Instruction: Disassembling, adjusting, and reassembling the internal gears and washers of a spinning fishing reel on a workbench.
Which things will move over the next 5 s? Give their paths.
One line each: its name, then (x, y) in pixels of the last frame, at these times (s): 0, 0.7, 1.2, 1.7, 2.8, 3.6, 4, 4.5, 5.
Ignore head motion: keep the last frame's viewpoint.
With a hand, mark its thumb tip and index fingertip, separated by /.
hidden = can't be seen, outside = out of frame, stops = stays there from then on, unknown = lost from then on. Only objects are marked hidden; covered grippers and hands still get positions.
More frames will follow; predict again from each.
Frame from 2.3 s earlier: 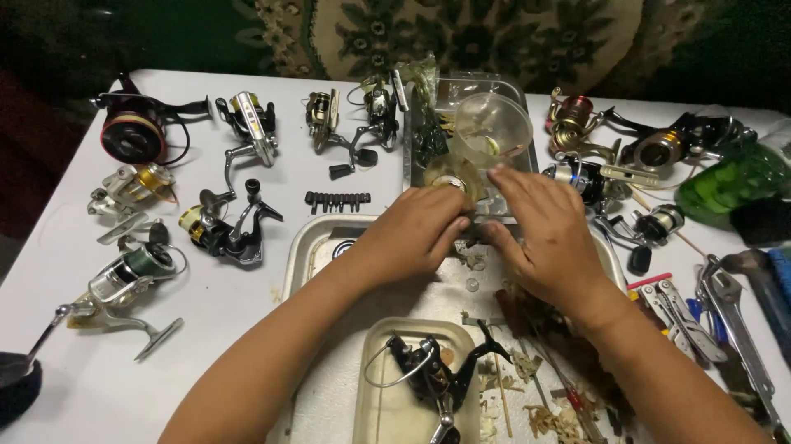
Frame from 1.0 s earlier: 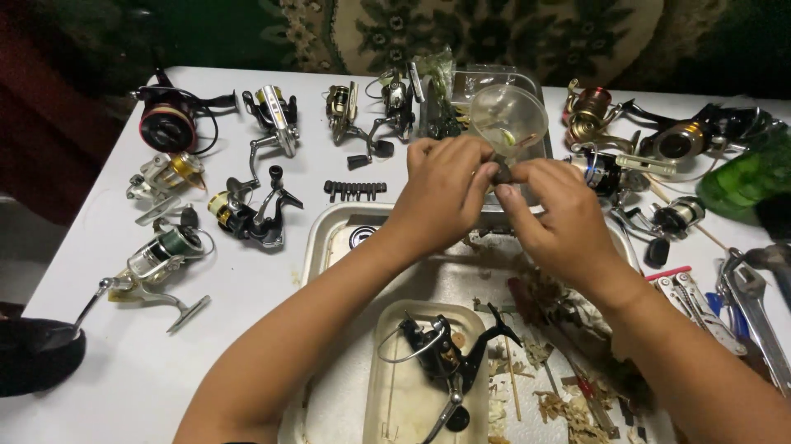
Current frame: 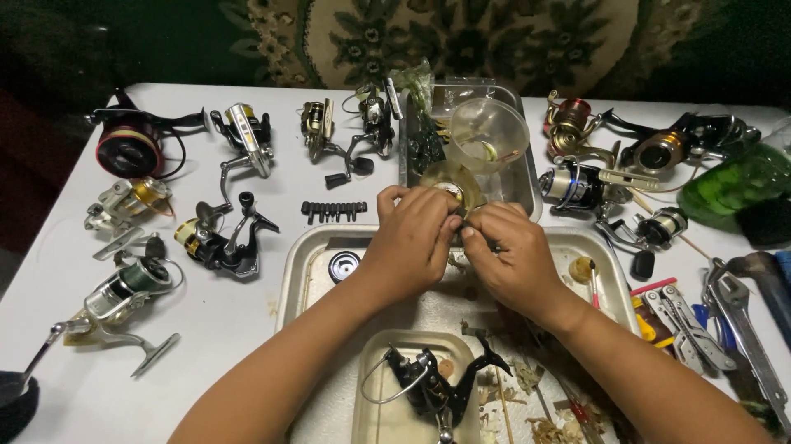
left hand: (459, 219)/(457, 218) (460, 225)/(458, 223) (462, 223)/(457, 221) (462, 223)/(461, 220) (458, 226)/(457, 226) (457, 226)/(453, 228) stops

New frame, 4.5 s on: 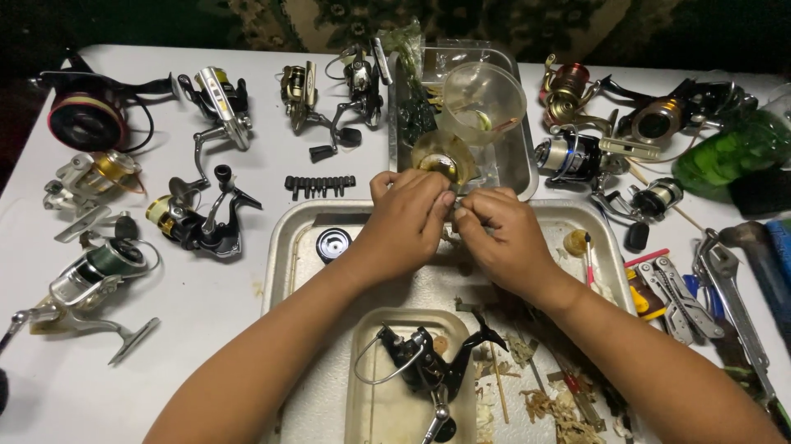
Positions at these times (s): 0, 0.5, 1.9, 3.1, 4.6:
right hand: (457, 209)/(469, 234) (459, 209)/(465, 232) (477, 187)/(475, 205) (473, 203)/(479, 224) (464, 202)/(468, 220)

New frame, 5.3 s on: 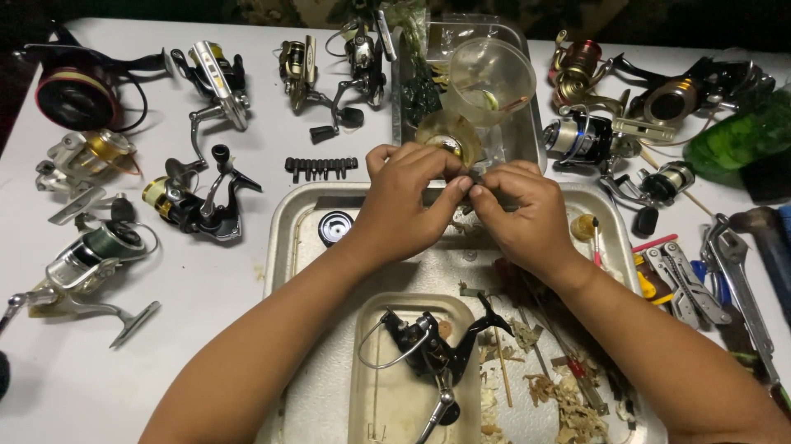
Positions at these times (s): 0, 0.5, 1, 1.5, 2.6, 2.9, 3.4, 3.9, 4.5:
right hand: (471, 187)/(476, 203) (468, 193)/(480, 222) (472, 193)/(482, 227) (473, 194)/(481, 224) (471, 194)/(479, 227) (477, 190)/(485, 223) (477, 190)/(486, 220) (469, 196)/(478, 221) (480, 188)/(487, 221)

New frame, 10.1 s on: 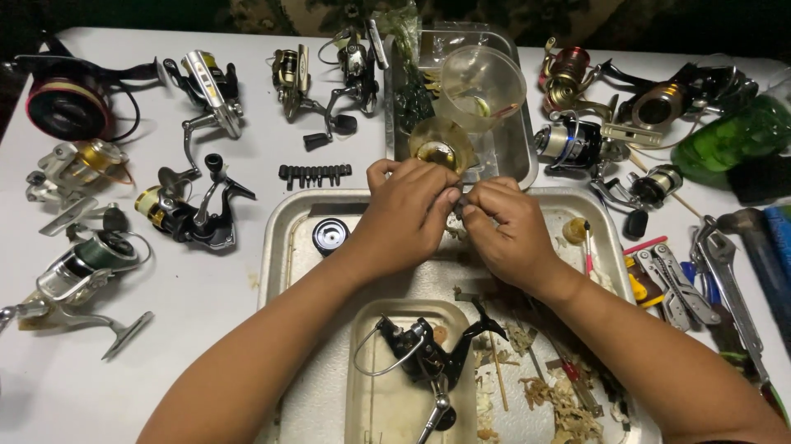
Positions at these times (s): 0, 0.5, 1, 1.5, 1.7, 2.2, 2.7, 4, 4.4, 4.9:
small gray metal reel part: (461, 197) (463, 196) (464, 195) (465, 195) (463, 196) (460, 199) (460, 194) (456, 190) (473, 185) (461, 192)
left hand: (453, 196)/(454, 194) (455, 197)/(453, 196) (454, 198)/(456, 195) (455, 197)/(456, 196) (455, 197)/(454, 199) (456, 197)/(452, 198) (455, 200)/(454, 197) (453, 185)/(449, 192) (450, 180)/(446, 184) (470, 154)/(473, 166)
right hand: (464, 202)/(471, 227) (466, 201)/(472, 223) (470, 199)/(472, 221) (470, 197)/(474, 221) (464, 205)/(468, 228) (463, 208)/(470, 229) (466, 199)/(469, 221) (461, 192)/(463, 211) (484, 182)/(478, 203) (468, 192)/(468, 210)

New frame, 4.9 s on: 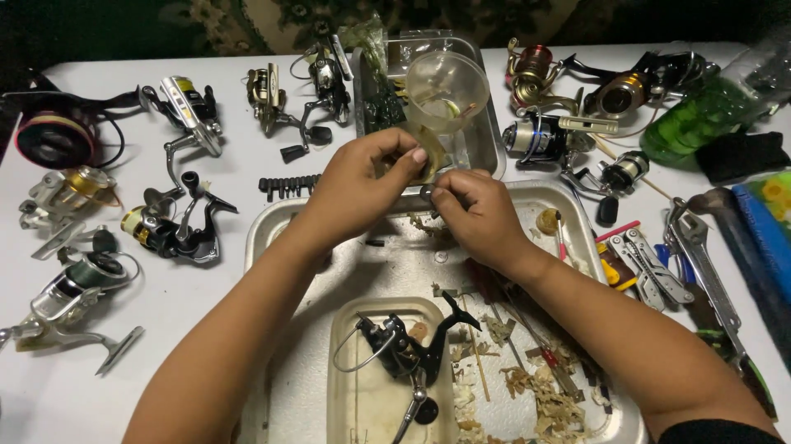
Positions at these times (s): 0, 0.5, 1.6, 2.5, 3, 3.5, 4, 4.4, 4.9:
left hand: (424, 153)/(430, 164) (413, 181)/(412, 180) (411, 182)/(415, 181) (411, 180)/(419, 172) (414, 185)/(422, 175) (415, 188)/(422, 179) (415, 191)/(423, 186) stops
right hand: (434, 189)/(436, 207) (435, 187)/(432, 189) (426, 185)/(428, 189) (435, 179)/(435, 183) (427, 188)/(430, 192) (427, 191)/(430, 198) (429, 191)/(430, 201) stops

